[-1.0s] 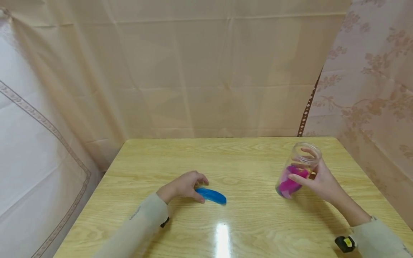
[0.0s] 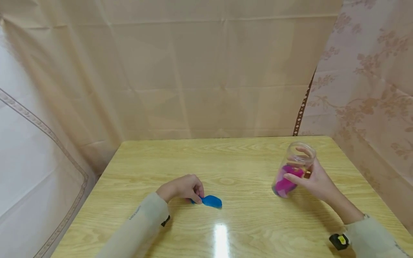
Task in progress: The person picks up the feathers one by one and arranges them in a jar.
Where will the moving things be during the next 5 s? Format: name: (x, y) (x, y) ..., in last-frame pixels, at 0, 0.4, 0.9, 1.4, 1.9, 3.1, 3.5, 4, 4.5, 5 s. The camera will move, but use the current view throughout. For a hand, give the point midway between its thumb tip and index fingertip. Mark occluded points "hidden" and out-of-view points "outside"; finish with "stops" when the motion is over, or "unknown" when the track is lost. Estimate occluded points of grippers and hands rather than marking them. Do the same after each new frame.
blue feather: (208, 201) (208, 203) (207, 204) (210, 197) (209, 191) (217, 188) (222, 184) (227, 178) (231, 168) (238, 168)
left hand: (202, 200) (202, 201) (203, 200) (205, 195) (206, 191) (219, 189) (225, 184) (233, 174) (236, 162) (243, 161)

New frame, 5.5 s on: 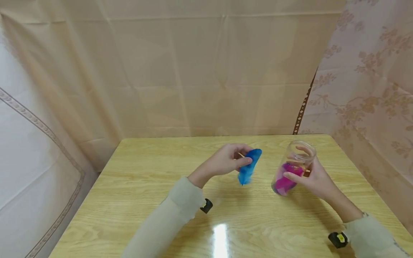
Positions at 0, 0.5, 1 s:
blue feather: (249, 166) (255, 162) (271, 155)
left hand: (254, 158) (259, 154) (277, 146)

